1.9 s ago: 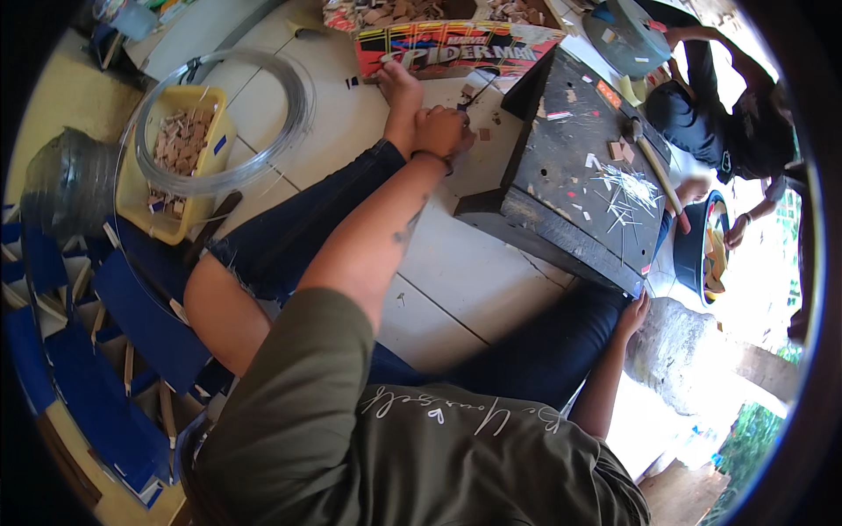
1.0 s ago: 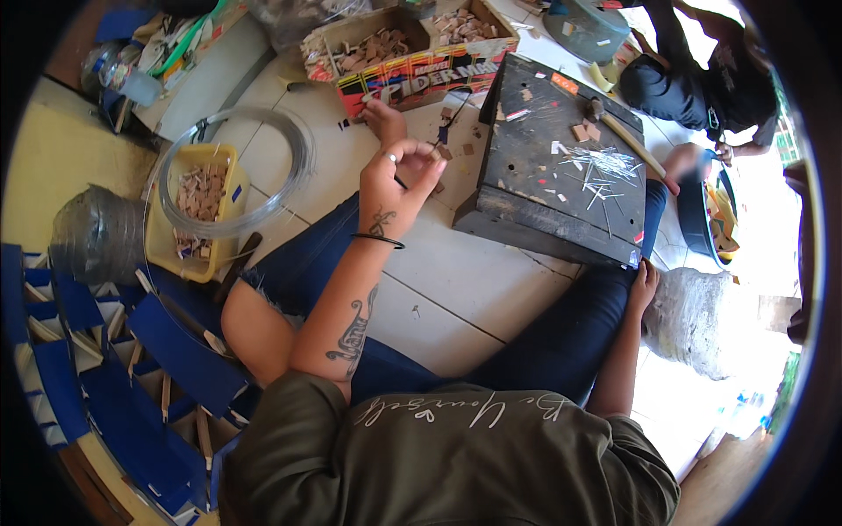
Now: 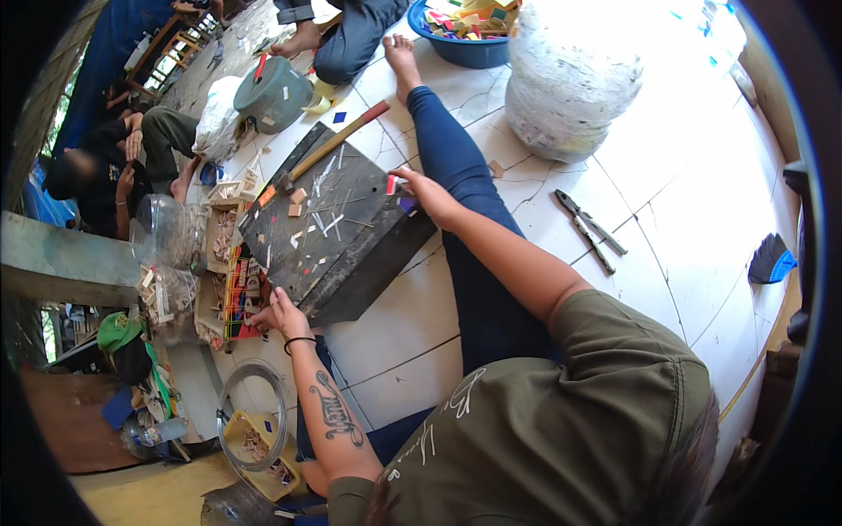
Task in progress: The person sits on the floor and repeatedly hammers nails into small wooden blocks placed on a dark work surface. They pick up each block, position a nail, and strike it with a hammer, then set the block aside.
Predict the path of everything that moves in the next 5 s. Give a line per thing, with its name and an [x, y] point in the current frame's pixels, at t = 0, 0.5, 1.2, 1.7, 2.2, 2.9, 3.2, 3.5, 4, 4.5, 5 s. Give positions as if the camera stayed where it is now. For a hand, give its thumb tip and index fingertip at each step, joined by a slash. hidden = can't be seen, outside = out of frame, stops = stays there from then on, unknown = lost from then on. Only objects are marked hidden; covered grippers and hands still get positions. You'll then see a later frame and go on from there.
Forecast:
dark box work surface: [335, 226] [342, 231] [362, 235] [374, 226] [364, 236] [364, 243] stops
large scuffed plastic jug: [572, 79] [572, 79] [572, 79] [572, 79] [572, 79] [540, 65] [547, 62] [553, 88] [569, 127] [570, 145] [572, 140]
handful of wooden blocks: hidden hidden hidden hidden hidden hidden hidden hidden [563, 97] [553, 135] [549, 129]
left hand: [273, 286]/[273, 287] [263, 295]/[261, 301] [282, 295]/[293, 297] [307, 281]/[318, 278] [309, 317]/[315, 306] [317, 346]/[314, 333] [279, 391]/[269, 378] [315, 304]/[286, 279] [570, 215]/[567, 211] [579, 239]/[578, 236] [588, 241]/[582, 239]
right hand: [398, 166]/[386, 180] [403, 181]/[395, 195] [426, 185]/[428, 185] [432, 178]/[456, 196] [432, 185]/[458, 212] [529, 43]/[548, 6] [555, 55]/[577, 52] [566, 152]/[586, 149] [606, 188]/[608, 174] [538, 145]/[529, 109] [518, 160]/[518, 120]

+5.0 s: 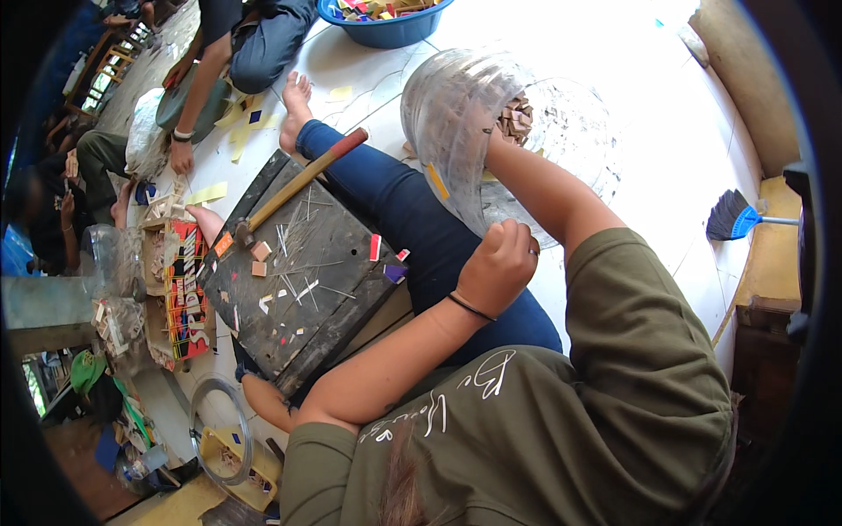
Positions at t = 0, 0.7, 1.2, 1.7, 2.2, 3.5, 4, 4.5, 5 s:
large scuffed plastic jug: [507, 145] [514, 155] [473, 96] [431, 98] [437, 81] stops
handful of wooden blocks: [484, 121] [481, 132] [574, 87] [313, 96] [252, 276] [243, 293] stops
thin metal nail: hidden hidden hidden hidden hidden hidden [305, 224] [294, 231] [290, 307]
left hand: [522, 252]/[517, 249] [530, 254]/[521, 256] [546, 159]/[544, 147] [485, 159]/[483, 123] [273, 426]/[268, 399] [299, 313]/[288, 317] [303, 311]/[293, 313] [299, 314]/[290, 316] [309, 315]/[297, 315]
right hand: [451, 155]/[451, 113] [458, 158]/[447, 146] [580, 80]/[551, 48] [323, 95]/[286, 84] [268, 294]/[245, 284] [305, 233]/[301, 231] [310, 218]/[307, 215] [302, 228]/[289, 221] [300, 305]/[291, 295]

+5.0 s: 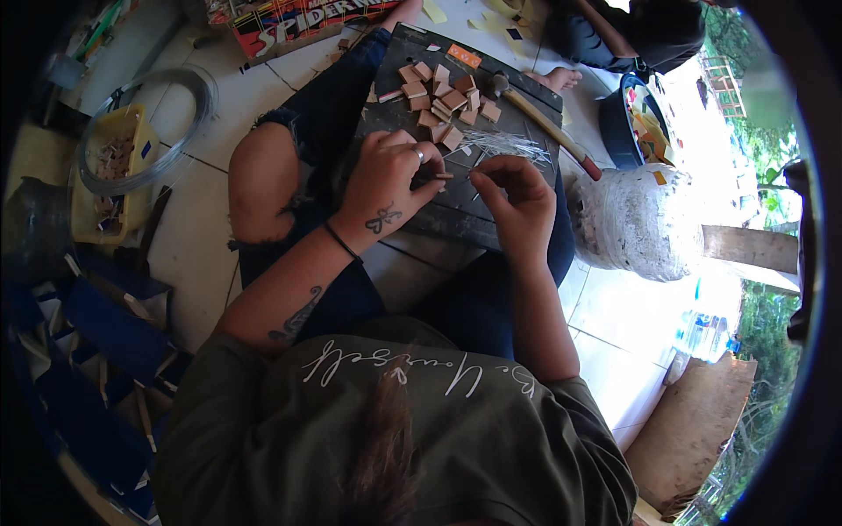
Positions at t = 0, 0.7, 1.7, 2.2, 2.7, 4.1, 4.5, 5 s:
wooden-handled hammer: [543, 122] [543, 122] [536, 116] [547, 135] [507, 206] [521, 199] [509, 206] [520, 208]
left hand: [438, 184]/[436, 171] [440, 184]/[434, 174] [447, 177]/[440, 175] stops
right hand: [471, 179]/[480, 166] [463, 173]/[470, 164] [551, 140]/[568, 118] [562, 203]/[556, 186] [543, 292]/[547, 245] [550, 284]/[559, 241] [542, 284]/[546, 242] [552, 282]/[559, 240]

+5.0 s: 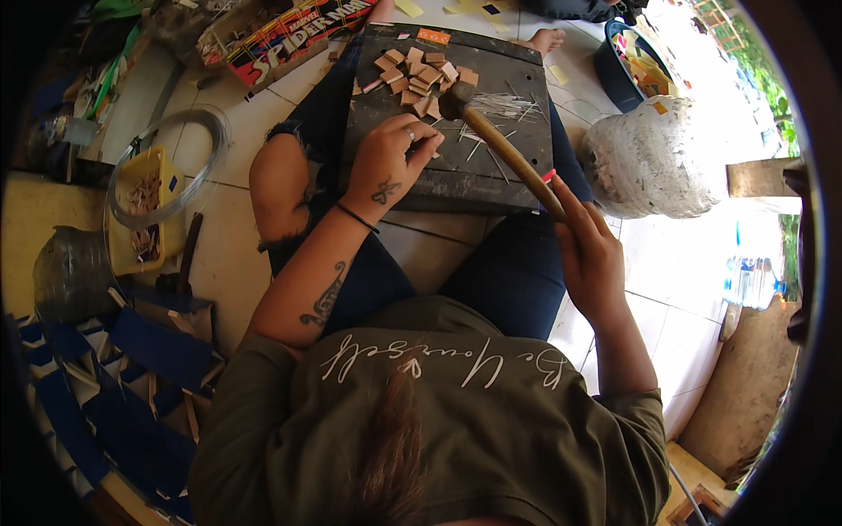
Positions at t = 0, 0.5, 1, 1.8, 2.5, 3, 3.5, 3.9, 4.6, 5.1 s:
wooden-handled hammer: [509, 154] [509, 156] [520, 155] [520, 74] [512, 60] stops
small square wooden block: [434, 154] [434, 153] [435, 153] [222, 185] hidden hidden hidden hidden hidden hidden
small square wooden block: hidden hidden hidden hidden hidden [416, 99] [416, 110] [442, 148] [456, 152] [455, 152]
thin metal nail: hidden hidden hidden hidden hidden [474, 106] [496, 102] [484, 110] [464, 141] [460, 141]
left hand: [439, 142]/[434, 140] [440, 140]/[432, 140] [437, 141]/[431, 141] [208, 182]/[212, 188] [180, 172]/[176, 166] [427, 116]/[422, 104] [415, 116]/[420, 101] [446, 154]/[449, 138] [454, 159]/[449, 153] [454, 159]/[449, 155]
right hand: [563, 225]/[555, 177] [555, 231]/[546, 186] [554, 228]/[546, 183] [555, 110]/[562, 81] [523, 129]/[518, 101] [488, 110]/[489, 103] [500, 110]/[495, 97] [501, 108]/[493, 109] [469, 143]/[475, 136] [466, 145]/[471, 136]

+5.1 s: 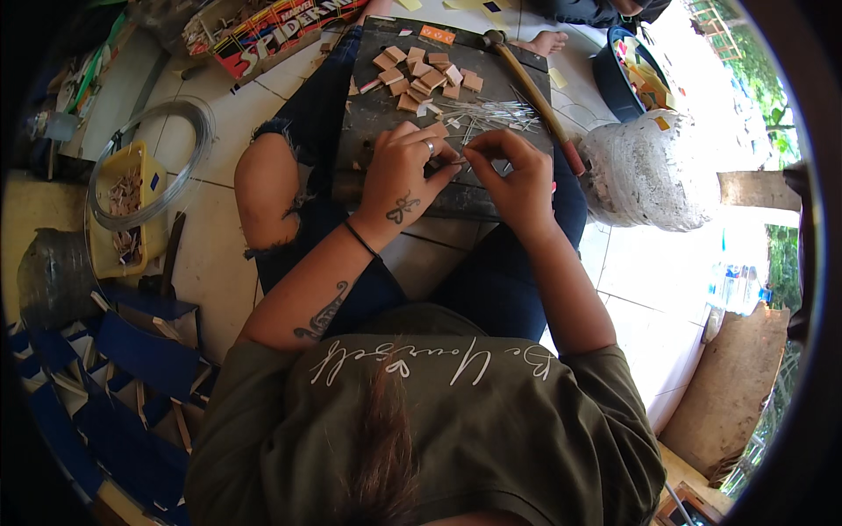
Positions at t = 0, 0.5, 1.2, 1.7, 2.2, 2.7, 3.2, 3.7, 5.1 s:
wooden-handled hammer: [535, 97] [535, 97] [542, 173] [547, 223] [555, 214] [552, 211] [538, 221] [532, 254] [564, 225]
small square wooden block: [455, 160] [453, 155] [451, 155] [450, 155] [450, 154] [444, 153] [440, 168] stops
left hand: [454, 168]/[450, 163] [465, 158]/[455, 160] [461, 153]/[451, 156] [464, 152]/[452, 154] [465, 155]/[454, 157] [456, 152]/[447, 155] [454, 164]/[445, 168] stops
right hand: [468, 154]/[474, 146] [489, 140]/[505, 118] [558, 255]/[559, 213] [559, 284]/[568, 236] [559, 279]/[566, 231] [558, 273]/[567, 227] [550, 285]/[555, 241] [546, 302]/[555, 257] [563, 290]/[575, 245]

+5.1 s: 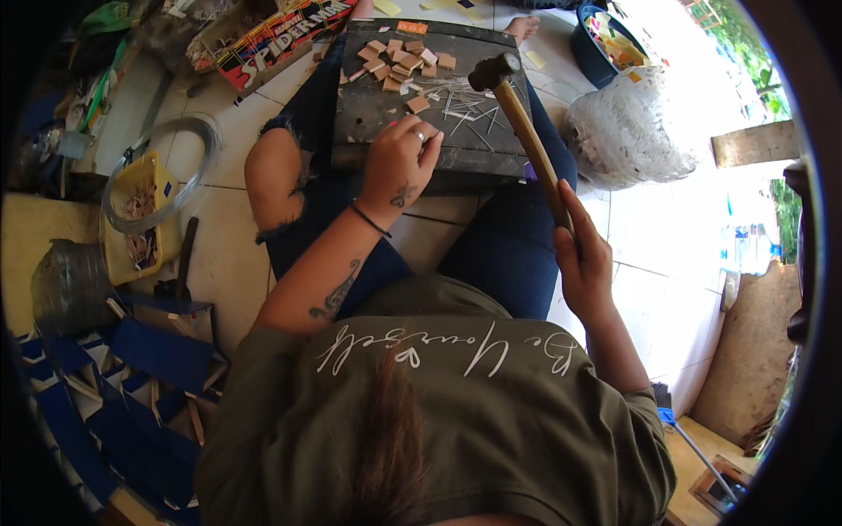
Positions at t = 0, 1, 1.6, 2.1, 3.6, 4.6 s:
wooden-handled hammer: [530, 141] [486, 178] [495, 179] [527, 159] [524, 158] [491, 51]
small square wooden block: [429, 139] [411, 151] [411, 156] [429, 138] [440, 145] [242, 139]
thin metal nail: [446, 129] [431, 146] [434, 148] [435, 134] [455, 126] hidden
left hand: [440, 135]/[433, 138] [416, 155]/[413, 153] [418, 159]/[415, 155] [430, 145]/[432, 134] [445, 144]/[444, 144] [254, 143]/[242, 136]
right hand: [559, 233]/[561, 185] [523, 251]/[519, 208] [529, 248]/[524, 206] [550, 238]/[551, 197] [561, 248]/[558, 197] [515, 88]/[515, 68]

